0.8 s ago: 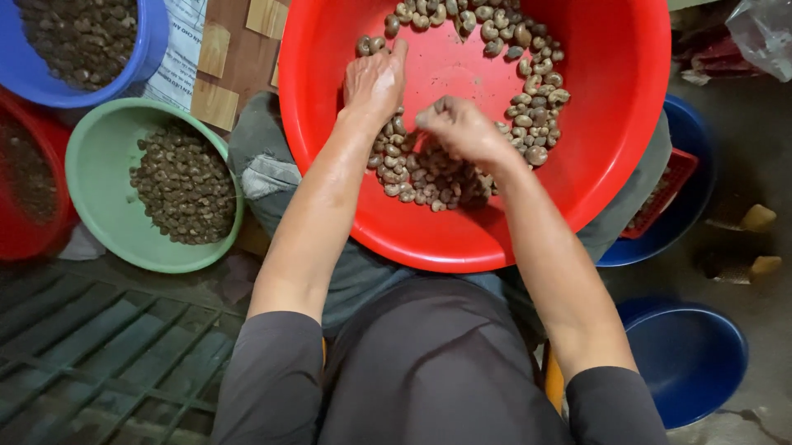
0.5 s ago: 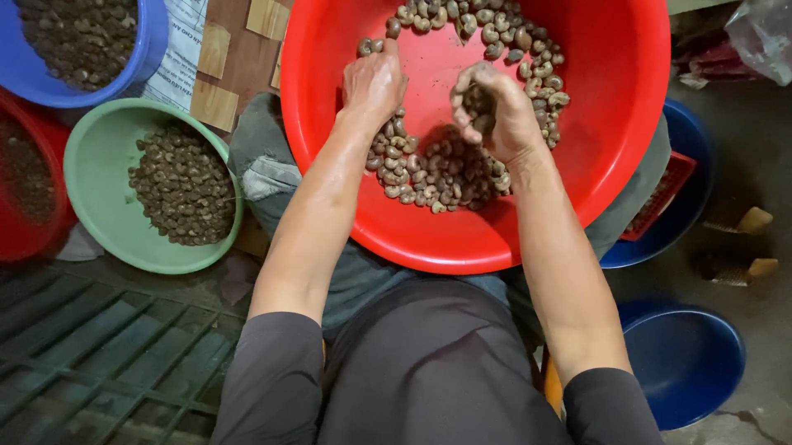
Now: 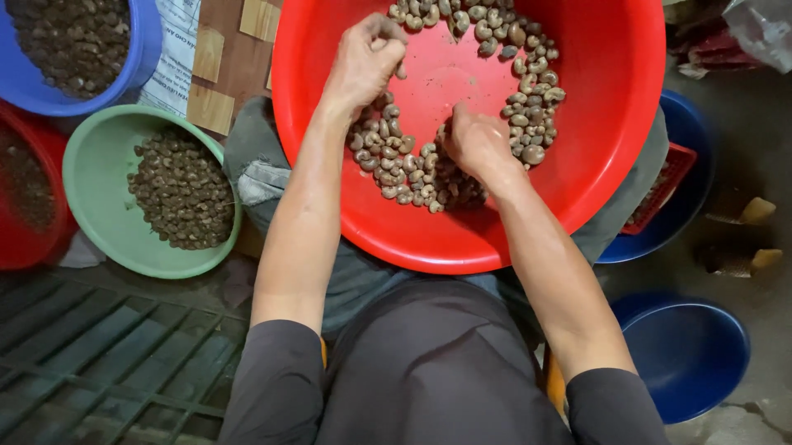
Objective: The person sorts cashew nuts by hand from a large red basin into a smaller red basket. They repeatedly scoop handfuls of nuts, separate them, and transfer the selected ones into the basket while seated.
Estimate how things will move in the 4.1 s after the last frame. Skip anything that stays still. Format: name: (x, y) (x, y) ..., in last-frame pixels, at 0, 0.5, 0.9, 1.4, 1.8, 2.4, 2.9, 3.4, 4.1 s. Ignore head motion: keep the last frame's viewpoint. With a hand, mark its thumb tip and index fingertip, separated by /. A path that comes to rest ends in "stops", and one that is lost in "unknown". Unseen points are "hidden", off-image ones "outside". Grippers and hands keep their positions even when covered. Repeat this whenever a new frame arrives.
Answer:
handful of cashew nuts: (481, 99) (491, 90) (477, 111) (465, 128) (472, 126) (484, 101) (693, 120) (637, 203) hidden
left hand: (399, 54)/(404, 48) (379, 112)/(395, 99) (385, 100)/(389, 106) (395, 91)/(398, 98) (432, 79)/(424, 71) (435, 55)/(435, 39) (408, 100)/(411, 94) (419, 105)/(413, 95) (427, 100)/(435, 105)
right hand: (450, 133)/(465, 130) (506, 64)/(479, 63) (464, 116)/(485, 122) (455, 130)/(482, 113) (460, 96)/(465, 110) (507, 62)/(483, 71) (752, 94)/(712, 86) (690, 194)/(660, 189) (511, 102)/(516, 76)

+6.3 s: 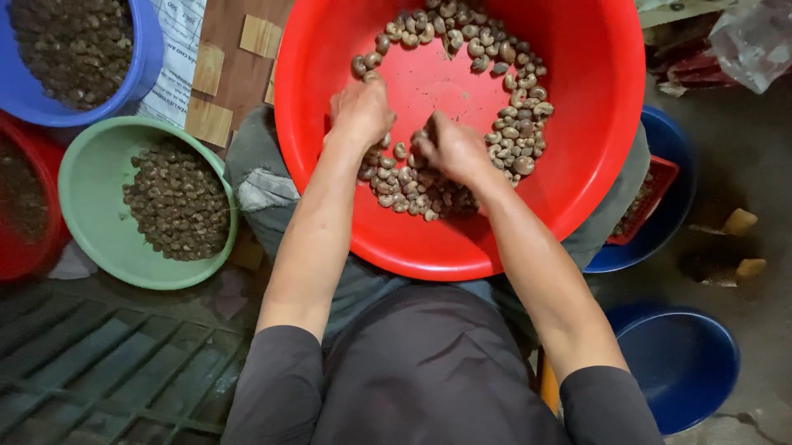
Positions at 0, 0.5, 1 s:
few cashew nuts: (421, 143) (451, 122) (410, 154)
left hand: (381, 115)/(375, 113) (410, 77)/(414, 73) (374, 72)/(367, 60)
right hand: (419, 130)/(436, 134) (448, 90)/(444, 106) (410, 149)/(422, 143)

